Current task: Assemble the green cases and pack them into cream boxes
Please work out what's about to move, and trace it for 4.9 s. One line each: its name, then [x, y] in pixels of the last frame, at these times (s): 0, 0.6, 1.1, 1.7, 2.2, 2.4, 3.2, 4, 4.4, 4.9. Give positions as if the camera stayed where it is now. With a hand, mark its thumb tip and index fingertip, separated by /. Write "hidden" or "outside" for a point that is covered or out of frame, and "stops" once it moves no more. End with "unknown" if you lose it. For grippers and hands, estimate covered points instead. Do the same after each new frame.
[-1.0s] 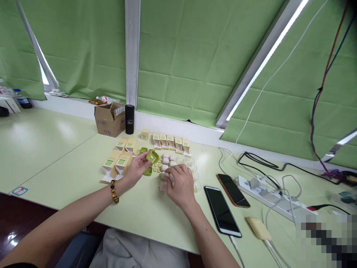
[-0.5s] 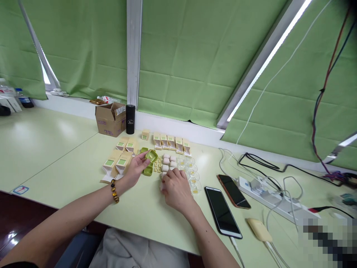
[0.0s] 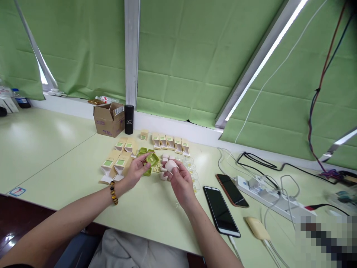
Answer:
green case lid: [152, 159] [155, 164] [156, 166] [158, 169] [159, 170] [158, 169] [155, 163] [156, 169] stops
white rounded insert: [171, 166] [171, 168] [167, 167] [164, 170] [165, 170] [163, 171] [159, 168] [159, 174] stops
left hand: [152, 163]/[154, 153] [155, 166]/[157, 156] [156, 166]/[158, 159] [160, 172]/[159, 162] [162, 179]/[162, 162] [160, 177]/[163, 162] [158, 170]/[159, 157] [161, 174]/[165, 164] [161, 173]/[165, 165] [164, 179]/[165, 164]
right hand: [174, 167]/[171, 161] [167, 171]/[171, 158] [166, 169]/[167, 161] [163, 171]/[161, 163] [162, 170]/[162, 165] [161, 171]/[161, 165] [160, 178]/[163, 164] [161, 177]/[158, 169] [162, 177]/[158, 169] [163, 177]/[158, 166]

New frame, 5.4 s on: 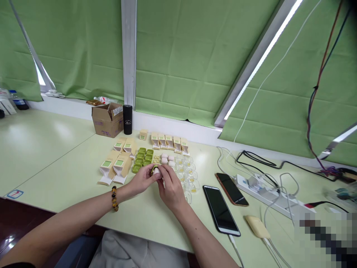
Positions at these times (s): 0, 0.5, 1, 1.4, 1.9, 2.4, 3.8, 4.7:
green case lid: [155, 170] [157, 171] [157, 175] [163, 168] [158, 171] [152, 160] [144, 157] [143, 154]
white rounded insert: [157, 172] [158, 171] [156, 170] [163, 162] hidden hidden [147, 156] [147, 155]
clear case cover with yellow label: hidden hidden hidden hidden hidden [182, 200] [162, 160] [158, 165]
left hand: [162, 174]/[164, 169] [161, 171]/[164, 171] [154, 162]/[163, 173] [155, 173]/[159, 162] [153, 174]/[161, 164] [154, 165]/[153, 155] [144, 156]/[145, 153] [144, 155]/[143, 152]
right hand: [161, 176]/[157, 164] [158, 176]/[161, 163] [155, 178]/[157, 167] [163, 173]/[166, 159] [157, 177]/[164, 163] [180, 171]/[173, 170] [168, 157]/[167, 158] [157, 171]/[159, 160]

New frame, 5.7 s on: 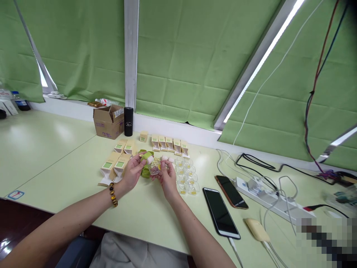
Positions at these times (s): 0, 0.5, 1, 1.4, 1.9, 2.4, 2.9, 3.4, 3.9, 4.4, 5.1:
green case lid: [147, 157] [151, 161] [154, 162] [157, 160] [155, 159] [155, 160] [155, 161] [156, 160] [158, 161] [156, 162] [150, 163]
white rounded insert: [150, 159] [154, 164] [156, 167] [157, 165] [155, 165] hidden hidden hidden hidden hidden hidden
left hand: [146, 160]/[147, 153] [151, 165]/[153, 155] [150, 164]/[151, 153] [154, 167]/[152, 155] [157, 171]/[154, 156] [156, 169]/[154, 157] [155, 170]/[153, 157] [155, 169]/[153, 157] [155, 170]/[151, 156] [155, 171]/[153, 159] [155, 169]/[153, 158]
right hand: [162, 162]/[162, 164] [161, 163]/[161, 163] [162, 163]/[162, 162] [161, 163]/[163, 160] [157, 164]/[159, 156] [156, 167]/[159, 156] [156, 168]/[159, 157] [155, 169]/[159, 156] [161, 166]/[164, 157] [163, 163]/[161, 165] [157, 169]/[157, 162]

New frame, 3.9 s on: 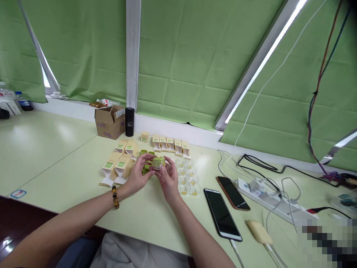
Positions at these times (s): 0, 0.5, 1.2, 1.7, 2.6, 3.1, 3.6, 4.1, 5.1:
green case lid: [158, 162] [157, 162] [151, 163] [158, 164] [160, 179] [161, 187] stops
clear case cover with yellow label: [158, 167] [157, 168] [153, 169] [157, 170] [159, 184] [160, 193] stops
cream box with green label: [156, 143] [156, 143] [156, 143] [156, 143] [156, 143] [156, 143] [156, 143] [156, 143] [155, 134]
left hand: [156, 170]/[152, 156] [156, 171]/[153, 160] [156, 169]/[154, 159] [153, 168]/[153, 153] [159, 188]/[163, 174] [159, 196]/[167, 184] [161, 189]/[165, 176] [149, 154]/[155, 147] [152, 144]/[154, 139]
right hand: [162, 166]/[165, 158] [164, 164]/[162, 165] [158, 169]/[158, 162] [164, 166]/[160, 161] [181, 161]/[180, 159] [180, 162]/[179, 160] [181, 163]/[179, 160] [180, 163]/[179, 160] [176, 161]/[175, 159]

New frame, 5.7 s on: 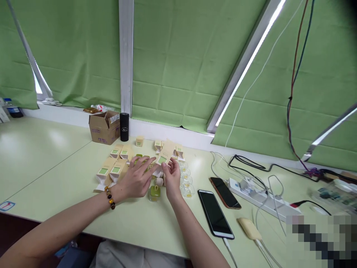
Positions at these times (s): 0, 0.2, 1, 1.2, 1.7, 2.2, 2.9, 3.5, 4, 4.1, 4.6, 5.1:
cream box with green label: [165, 156] [166, 157] [152, 170] [151, 170] [159, 170] [159, 163] [155, 160] [155, 160] [157, 161] [157, 160] stops
left hand: [150, 177]/[160, 167] [153, 168]/[153, 152] [143, 171]/[147, 171] [142, 172]/[146, 172] [153, 179]/[148, 161] [144, 172]/[156, 166] [150, 171]/[152, 162] [150, 170]/[152, 164] [154, 179]/[155, 161] [151, 175]/[153, 162] [148, 169]/[148, 163] [149, 169]/[148, 164]
right hand: [164, 162]/[169, 157] [164, 163]/[168, 157] [159, 178]/[155, 175] [160, 179]/[155, 176] [159, 179]/[167, 165] [167, 168]/[168, 163] [160, 173]/[158, 162] [158, 170]/[157, 163] [160, 169]/[160, 161] [159, 171]/[158, 162] [156, 174]/[155, 163] [154, 175]/[154, 164]

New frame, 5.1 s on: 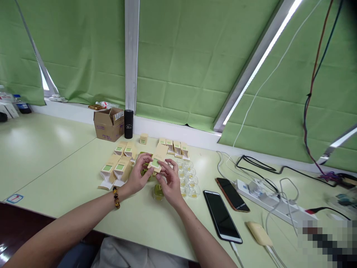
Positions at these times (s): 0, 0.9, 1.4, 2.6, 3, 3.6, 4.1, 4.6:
green case lid: [158, 191] [158, 191] [158, 191] [158, 191] [160, 189] [172, 171] [177, 166] [176, 165]
clear case cover with yellow label: [158, 197] [158, 197] [158, 197] [158, 197] [159, 196] [170, 176] [174, 170] [172, 168]
cream box with green label: [159, 158] [159, 157] [157, 151] [148, 154] [152, 157] [155, 185] stops
left hand: [153, 167]/[153, 162] [153, 168]/[153, 163] [151, 166]/[150, 155] [150, 162]/[145, 153] [151, 165]/[148, 154] [150, 193]/[152, 182] [148, 182]/[152, 177] [153, 177]/[158, 170]
right hand: [158, 174]/[159, 162] [161, 171]/[158, 163] [157, 177]/[153, 165] [155, 191]/[159, 181] [159, 198]/[161, 189] [170, 174]/[170, 165] [173, 169]/[176, 159] [174, 169]/[176, 158]

